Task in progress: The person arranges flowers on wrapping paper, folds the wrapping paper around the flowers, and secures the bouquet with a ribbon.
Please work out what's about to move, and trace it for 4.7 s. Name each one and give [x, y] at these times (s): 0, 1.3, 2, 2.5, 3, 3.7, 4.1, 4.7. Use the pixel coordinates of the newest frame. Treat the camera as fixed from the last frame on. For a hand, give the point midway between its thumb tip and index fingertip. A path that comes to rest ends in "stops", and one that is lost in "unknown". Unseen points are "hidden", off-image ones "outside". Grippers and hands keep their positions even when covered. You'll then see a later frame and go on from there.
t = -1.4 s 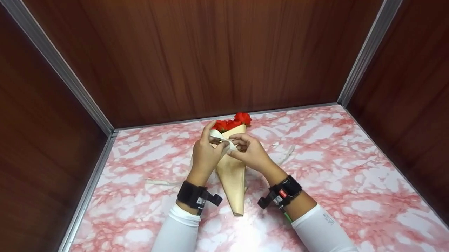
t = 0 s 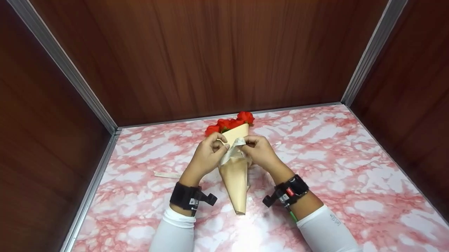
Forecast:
cream ribbon: [234, 147] [236, 150] [235, 151] [234, 148] [232, 146] [237, 148] [235, 148] [236, 158]
left hand: [232, 143] [234, 150] [233, 153] [230, 147] [226, 138] [208, 147] [199, 148] [190, 156]
right hand: [240, 142] [241, 150] [240, 149] [241, 148] [247, 139] [275, 122] [288, 120] [318, 122]

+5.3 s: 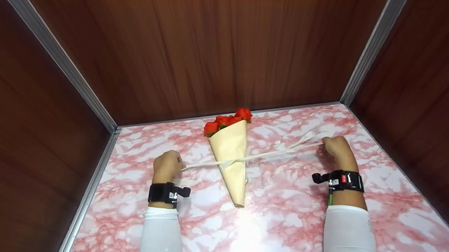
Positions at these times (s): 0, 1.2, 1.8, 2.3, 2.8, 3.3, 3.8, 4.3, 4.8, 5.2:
left hand: [186, 164] [222, 163] [217, 166] [214, 163] [212, 163] [212, 161] [212, 152] [215, 152] [221, 148] [221, 146]
right hand: [324, 140] [265, 160] [274, 160] [276, 162] [276, 155] [277, 150] [287, 139] [290, 137] [285, 127] [269, 122]

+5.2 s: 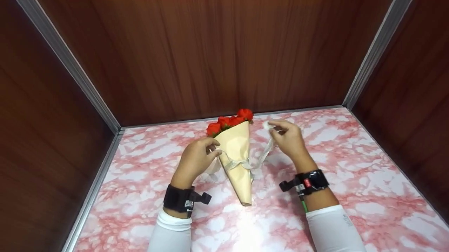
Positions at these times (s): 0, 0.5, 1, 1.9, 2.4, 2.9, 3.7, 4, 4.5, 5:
cream ribbon: [240, 163] [231, 158] [230, 155] [231, 157] [232, 158] stops
left hand: [224, 147] [222, 149] [229, 147] [226, 153] [218, 156] [220, 148] [246, 179] [232, 154] [237, 149] [237, 153]
right hand: [272, 124] [229, 139] [233, 150] [237, 146] [238, 145] [241, 143] [242, 142] [240, 145] [238, 147] [237, 149]

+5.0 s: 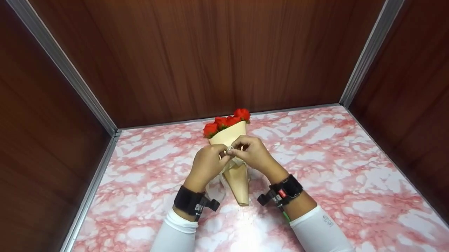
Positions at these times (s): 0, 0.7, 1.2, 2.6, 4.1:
right hand: [233, 149] [241, 160] [229, 188] [241, 165] [240, 155]

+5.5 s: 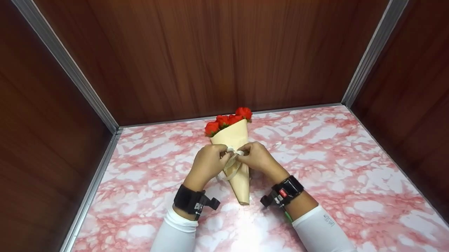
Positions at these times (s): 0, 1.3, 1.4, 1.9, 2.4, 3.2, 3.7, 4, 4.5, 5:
left hand: [233, 154] [224, 155] [223, 155] [215, 159] [212, 163] [208, 170] [207, 171] [207, 171] [210, 169] [224, 154]
right hand: [241, 153] [256, 138] [259, 137] [271, 138] [277, 140] [282, 142] [285, 147] [285, 149] [284, 151] [272, 144]

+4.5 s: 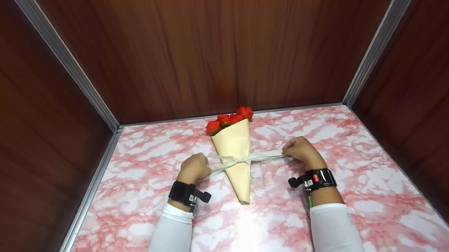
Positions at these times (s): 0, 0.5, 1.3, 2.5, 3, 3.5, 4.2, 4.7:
cream ribbon: [239, 160] [240, 160] [244, 166] [241, 170] stops
left hand: [210, 168] [225, 153] [249, 170] [225, 173] [216, 174] [206, 166] [227, 170] [228, 167]
right hand: [285, 151] [273, 143] [246, 156] [248, 167] stops

